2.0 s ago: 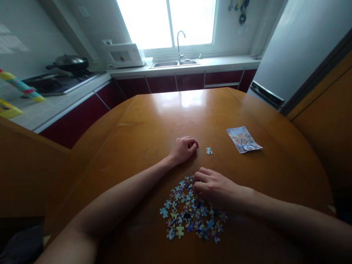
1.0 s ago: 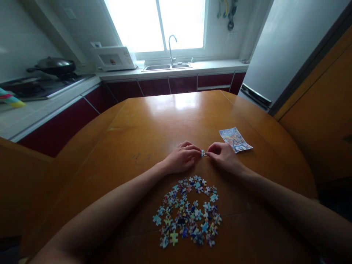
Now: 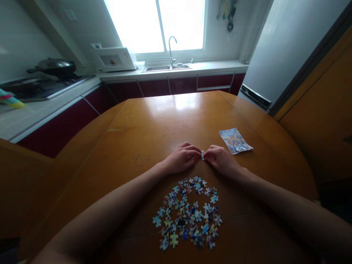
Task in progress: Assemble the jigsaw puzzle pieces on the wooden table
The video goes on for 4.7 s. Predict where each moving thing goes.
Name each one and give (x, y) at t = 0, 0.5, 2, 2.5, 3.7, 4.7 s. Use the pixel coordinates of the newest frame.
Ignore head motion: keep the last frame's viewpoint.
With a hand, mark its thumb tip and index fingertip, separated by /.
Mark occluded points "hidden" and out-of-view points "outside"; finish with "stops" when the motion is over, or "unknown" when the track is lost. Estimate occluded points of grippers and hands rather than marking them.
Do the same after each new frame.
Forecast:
left hand: (197, 158)/(203, 159) (197, 158)/(203, 158) (195, 160)/(204, 158) (195, 158)/(203, 156) (191, 150)/(197, 149) (191, 151)/(197, 150)
right hand: (206, 157)/(204, 160) (205, 158)/(204, 161) (207, 156)/(205, 157) (206, 155)/(204, 155) (206, 158)/(203, 154) (209, 158)/(204, 151)

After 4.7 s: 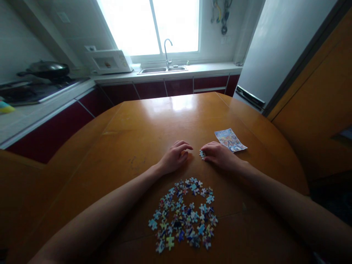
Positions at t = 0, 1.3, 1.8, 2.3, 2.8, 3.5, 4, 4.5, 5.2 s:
blue puzzle piece: (157, 215) (157, 215) (157, 215) (156, 214) (193, 153) (199, 152) (199, 152) (195, 151) (190, 165)
left hand: (187, 153)/(193, 151) (158, 209)/(156, 207) (154, 219)/(155, 220) (150, 214)/(153, 215) (189, 154)/(191, 154) (198, 153)/(197, 152) (198, 152)/(199, 151) (195, 154)/(193, 153) (154, 236)/(159, 233)
right hand: (205, 159)/(200, 153) (206, 153)/(203, 154) (205, 155)/(201, 156) (206, 153)/(202, 154) (210, 148)/(207, 150) (205, 152)/(202, 152) stops

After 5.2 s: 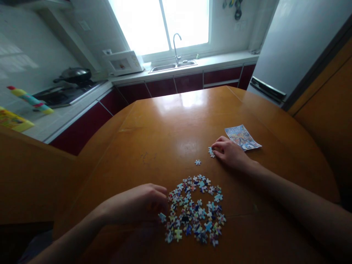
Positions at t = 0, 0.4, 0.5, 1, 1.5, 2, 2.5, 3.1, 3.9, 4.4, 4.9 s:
blue puzzle piece: (198, 162) (198, 162) (198, 162) (198, 162) (198, 162) (198, 162) (198, 162) (198, 162) (200, 160) (205, 158) (206, 159)
turquoise puzzle piece: (162, 217) (162, 219) (168, 209) (192, 172) (208, 147) stops
left hand: (163, 226)/(167, 224) (161, 221)/(164, 221) (161, 220)/(162, 222) (205, 145)/(204, 146) (208, 146)/(207, 146) (204, 143)/(206, 145) (198, 148)/(208, 149) (198, 146)/(205, 146) (200, 163)/(200, 161) (202, 151)/(202, 151) (205, 161)/(207, 159)

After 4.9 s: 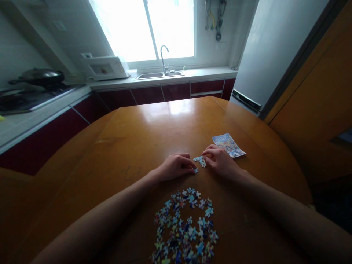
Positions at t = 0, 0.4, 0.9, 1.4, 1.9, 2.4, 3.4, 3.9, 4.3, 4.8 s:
blue puzzle piece: (196, 170) (195, 170) (195, 170) (197, 161) (197, 162) (197, 160) (196, 163) stops
left hand: (195, 172)/(196, 170) (196, 175)/(192, 171) (193, 172)/(194, 172) (194, 162)/(194, 162) (195, 163)/(195, 164) (196, 164)/(197, 160) (193, 164)/(196, 164) (193, 168)/(196, 166) (193, 166)/(194, 166) (192, 165)/(194, 164)

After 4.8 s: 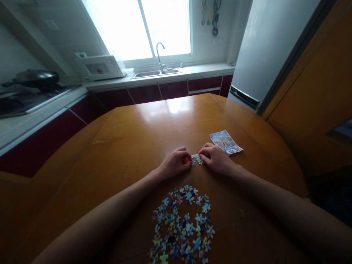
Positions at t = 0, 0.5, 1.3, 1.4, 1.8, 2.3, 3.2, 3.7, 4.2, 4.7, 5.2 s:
left hand: (189, 162)/(191, 162) (190, 164)/(192, 165) (192, 161)/(195, 159) (192, 161)/(195, 159) (192, 160)/(196, 158) (188, 157)/(194, 157) (190, 163)/(198, 161) (187, 157)/(195, 156) (188, 159)/(199, 153) (183, 153)/(189, 153) (183, 153)/(189, 153)

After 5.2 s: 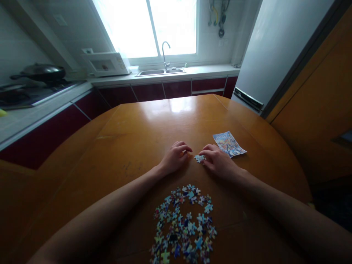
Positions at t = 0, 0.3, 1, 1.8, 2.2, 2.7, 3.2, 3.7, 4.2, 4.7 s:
multicolored puzzle piece: hidden hidden hidden (168, 197) (179, 168) (185, 164) (184, 164) (189, 160) (194, 159) (197, 158)
left hand: (186, 152)/(192, 153) (188, 153)/(192, 154) (188, 154)/(193, 155) (170, 195)/(167, 183) (178, 168)/(179, 169) (184, 167)/(185, 166) (185, 166)/(187, 166) (190, 160)/(189, 161) (194, 157)/(194, 158) (193, 159)/(196, 161)
right hand: (203, 159)/(198, 157) (200, 165)/(197, 167) (195, 176)/(194, 181) (198, 171)/(197, 174) (199, 171)/(197, 174) (206, 155)/(205, 159) (206, 155)/(205, 159) (206, 155)/(205, 159) (205, 155)/(204, 159) (204, 158)/(198, 159)

